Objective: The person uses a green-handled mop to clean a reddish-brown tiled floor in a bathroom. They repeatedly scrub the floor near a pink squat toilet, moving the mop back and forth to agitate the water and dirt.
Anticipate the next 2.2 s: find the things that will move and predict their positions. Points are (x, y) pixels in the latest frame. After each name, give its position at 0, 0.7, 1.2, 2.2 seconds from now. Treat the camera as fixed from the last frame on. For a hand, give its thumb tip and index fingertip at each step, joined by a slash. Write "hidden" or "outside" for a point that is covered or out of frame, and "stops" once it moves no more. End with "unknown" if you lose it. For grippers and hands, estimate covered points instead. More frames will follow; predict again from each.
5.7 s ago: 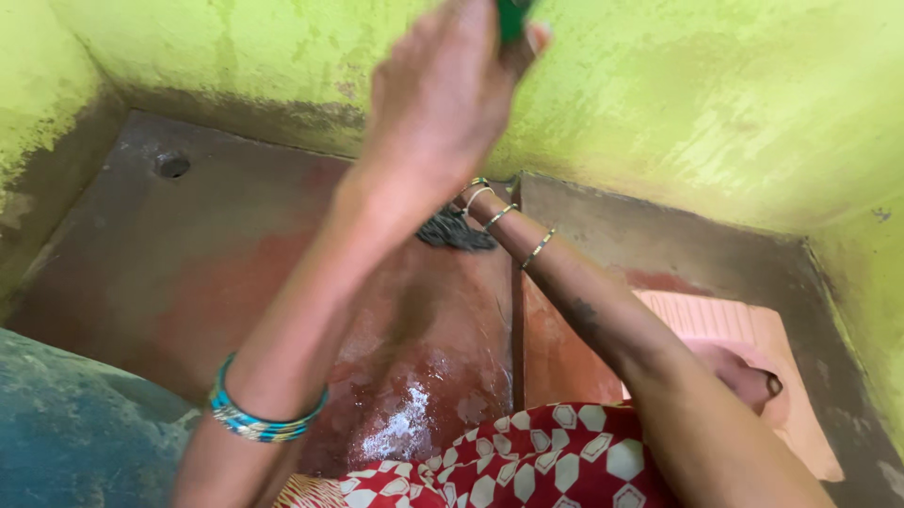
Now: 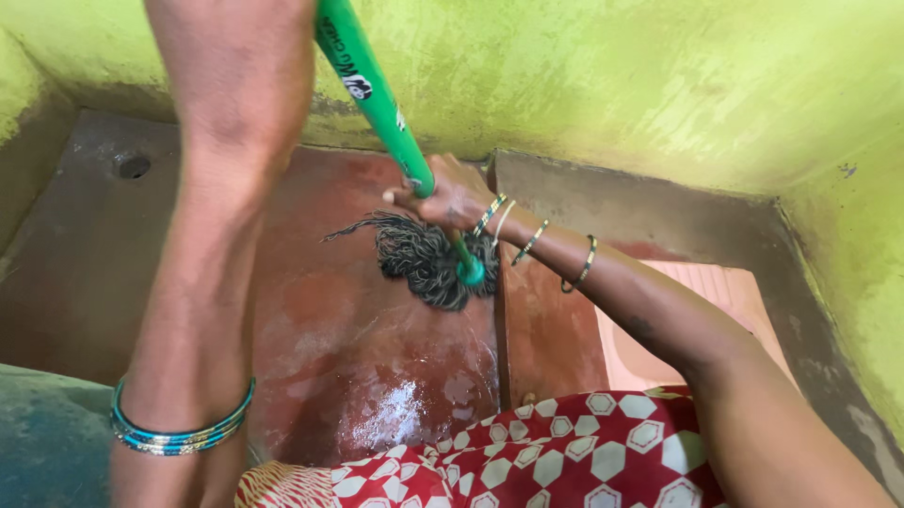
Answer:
green-handled string mop: (421, 186) (453, 158) (437, 216) (448, 264)
left hand: outside outside/(429, 7) outside/(276, 7) (324, 22)/(330, 70)
right hand: (389, 197)/(430, 201) (418, 170)/(452, 180) (398, 228)/(446, 231) (408, 265)/(443, 281)

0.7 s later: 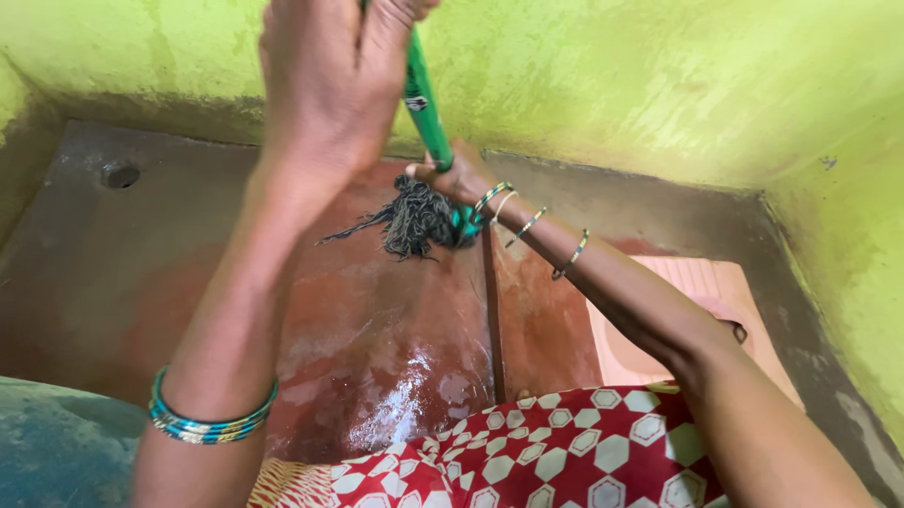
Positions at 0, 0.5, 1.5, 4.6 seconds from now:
green-handled string mop: (441, 158) (425, 216) (438, 262) (468, 170)
left hand: outside/(409, 12) outside/(259, 15) (307, 28)/(314, 75) unknown
right hand: (408, 172)/(442, 181) (388, 229)/(437, 230) (399, 265)/(435, 279) (430, 172)/(453, 187)

